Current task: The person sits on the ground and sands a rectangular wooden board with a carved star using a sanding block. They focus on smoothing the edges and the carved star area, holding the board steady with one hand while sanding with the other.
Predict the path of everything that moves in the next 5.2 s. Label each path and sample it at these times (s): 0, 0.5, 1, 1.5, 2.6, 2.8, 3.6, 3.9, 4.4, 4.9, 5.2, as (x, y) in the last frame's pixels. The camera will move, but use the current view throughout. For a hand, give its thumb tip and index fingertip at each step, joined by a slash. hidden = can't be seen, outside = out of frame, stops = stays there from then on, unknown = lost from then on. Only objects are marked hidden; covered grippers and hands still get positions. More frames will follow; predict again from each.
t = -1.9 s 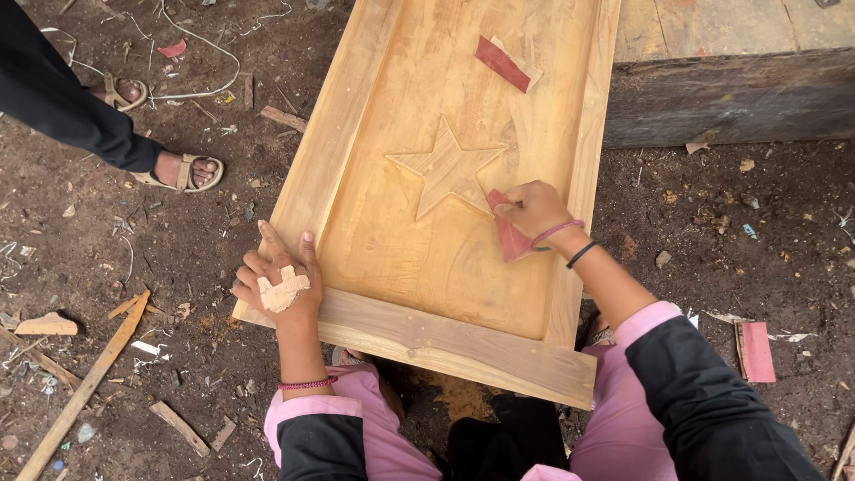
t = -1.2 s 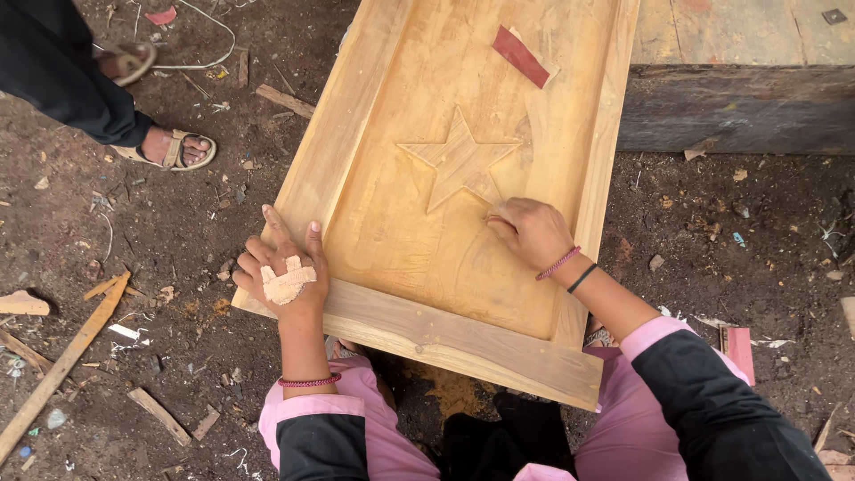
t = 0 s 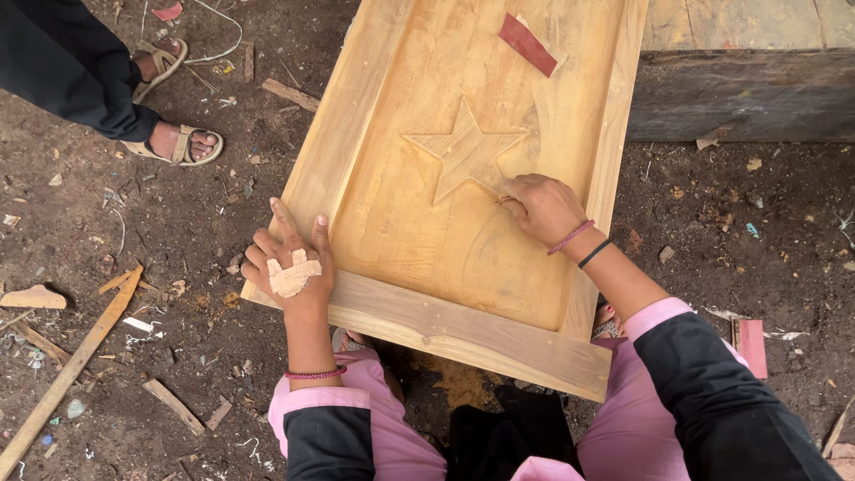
red sandpaper piece: (508, 200) (493, 198) (525, 190) (467, 184) (503, 202) (465, 193) (475, 187) (523, 193) (452, 218) (471, 195) (522, 200)
left hand: (321, 220)/(272, 202) (321, 220)/(272, 202) (320, 220)/(272, 203) (319, 219)/(272, 200) (322, 222)/(275, 203) (322, 220)/(275, 203) (323, 222)/(276, 204) (323, 222)/(275, 204) (323, 219)/(275, 202) (324, 220)/(277, 203) (345, 214)/(303, 194)
right hand: (509, 200)/(513, 197) (486, 201)/(498, 201) (508, 182)/(510, 176) (463, 181)/(478, 183) (496, 200)/(510, 201) (464, 193)/(478, 193) (483, 192)/(487, 191) (505, 181)/(511, 178) (463, 226)/(458, 215) (490, 210)/(482, 196) (518, 203)/(508, 193)

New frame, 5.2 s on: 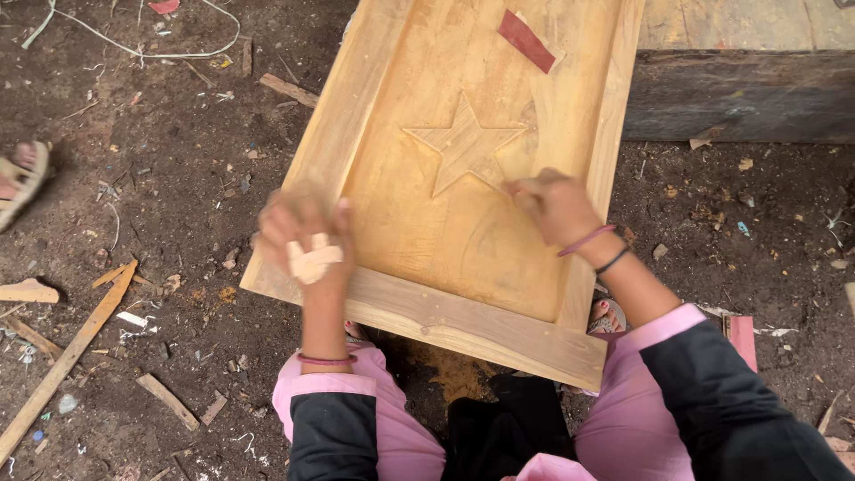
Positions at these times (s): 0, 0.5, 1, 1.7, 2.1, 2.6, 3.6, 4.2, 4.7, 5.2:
red sandpaper piece: (524, 195) (543, 205) (538, 203) (523, 207) (521, 225) (523, 208) (566, 194) (558, 191) (552, 200) (547, 205)
left hand: (345, 205)/(303, 184) (498, 217)/(461, 180) (527, 240)/(497, 205) (522, 241)/(492, 199) (516, 241)/(492, 203) (479, 225)/(457, 194) (524, 253)/(531, 214) (478, 219)/(481, 199) (486, 230)/(497, 208) (478, 210)/(478, 201)
right hand: (520, 198)/(510, 188) (541, 211)/(529, 200) (541, 210)/(527, 198) (522, 203)/(516, 202) (517, 207)/(509, 212) (520, 217)/(516, 211) (556, 188)/(552, 178) (556, 196)/(550, 188) (551, 206)/(544, 197) (546, 210)/(542, 205)

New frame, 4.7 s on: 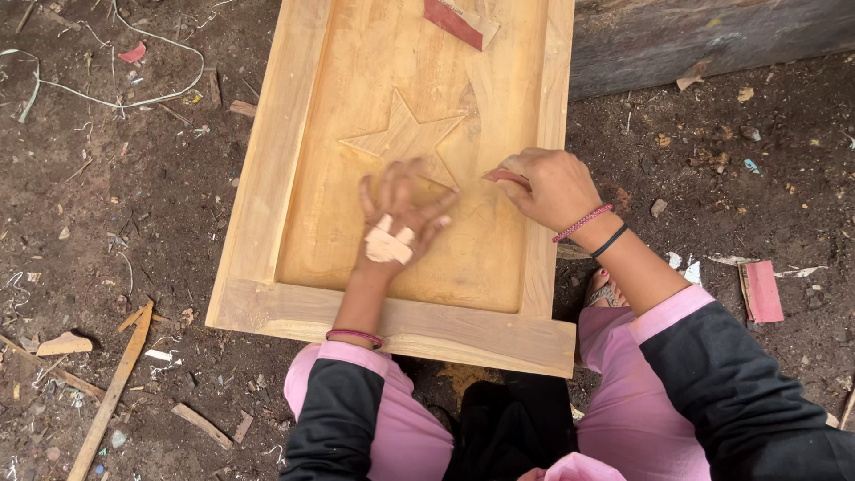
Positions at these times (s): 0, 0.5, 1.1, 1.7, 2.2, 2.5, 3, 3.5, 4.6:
red sandpaper piece: (506, 179) (502, 185) (502, 189) (501, 194) (499, 195) (501, 198) (501, 200) (504, 204) (509, 207)
left hand: (447, 223)/(455, 196) (434, 204)/(435, 192) (400, 183)/(395, 175) (393, 196)/(423, 181) (409, 197)/(408, 190) (389, 208)/(380, 195) (397, 196)/(386, 201) (435, 211)/(408, 182) (477, 219)/(442, 196)
right hand: (507, 186)/(498, 178) (502, 192)/(498, 187) (502, 195)/(496, 191) (497, 199)/(493, 195) (497, 201)/(494, 197) (502, 202)/(494, 200) (498, 202)/(495, 200) (498, 206)/(504, 205) (504, 209)/(513, 209)

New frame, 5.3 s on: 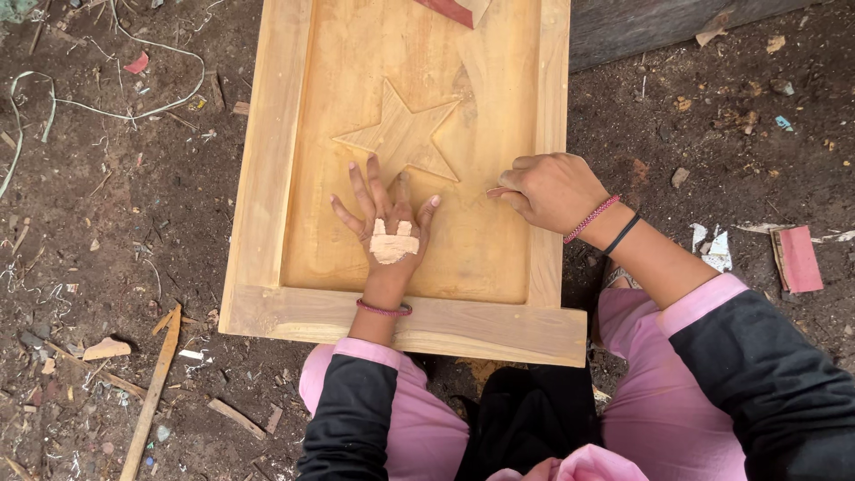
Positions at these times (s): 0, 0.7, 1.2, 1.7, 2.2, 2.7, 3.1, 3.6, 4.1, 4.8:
red sandpaper piece: (505, 192) (504, 192) (503, 193) (505, 194) (503, 195) (502, 197) (497, 200) (449, 243) stops
left hand: (434, 198)/(400, 186) (410, 191)/(397, 191) (431, 198)/(406, 174) (427, 193)/(414, 176) (435, 198)/(399, 174) (464, 207)/(417, 175) (501, 223)/(455, 191) (375, 230)/(339, 198) (351, 240)/(319, 215) (352, 239)/(325, 217)
right hand: (498, 198)/(509, 194) (499, 196)/(508, 194) (501, 197)/(504, 195) (500, 200)/(506, 196) (500, 198)/(505, 195) (498, 201)/(504, 198) (498, 204)/(502, 199) (468, 214)/(442, 187) (470, 210)/(444, 177) (454, 235)/(463, 175)

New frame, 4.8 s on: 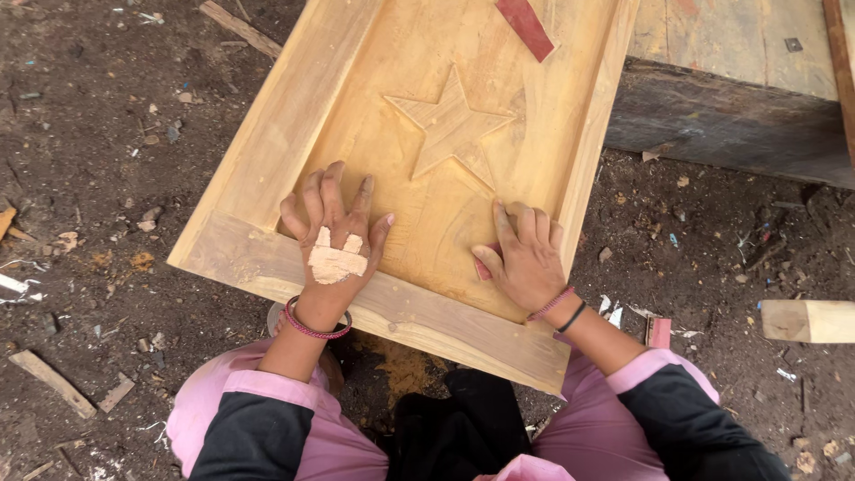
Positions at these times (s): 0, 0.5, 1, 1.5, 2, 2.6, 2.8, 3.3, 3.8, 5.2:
left hand: (389, 218)/(366, 183) (390, 219)/(367, 183) (373, 221)/(346, 182) (280, 188)/(245, 158) (286, 175)/(249, 148) (218, 171)/(172, 150) (213, 168)/(169, 152) (207, 167)/(177, 156) stops
right hand: (475, 253)/(502, 203) (497, 231)/(499, 198) (502, 214)/(495, 178) (476, 188)/(486, 151) (447, 168)/(481, 147) (479, 133)/(518, 110) (490, 137)/(523, 110) (490, 139)/(491, 150) (477, 146)/(481, 142) (471, 224)/(501, 180)

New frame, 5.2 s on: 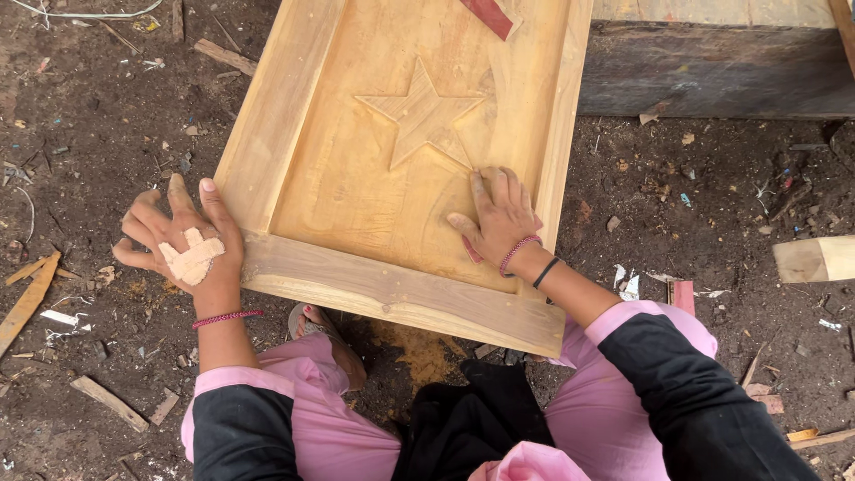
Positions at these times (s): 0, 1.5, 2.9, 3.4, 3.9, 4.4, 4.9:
right hand: (453, 218)/(477, 172) (448, 216)/(458, 171) (436, 208)/(445, 166) (451, 215)/(459, 190) (454, 213)/(467, 174) (478, 149)/(469, 143) (486, 187)/(475, 180)

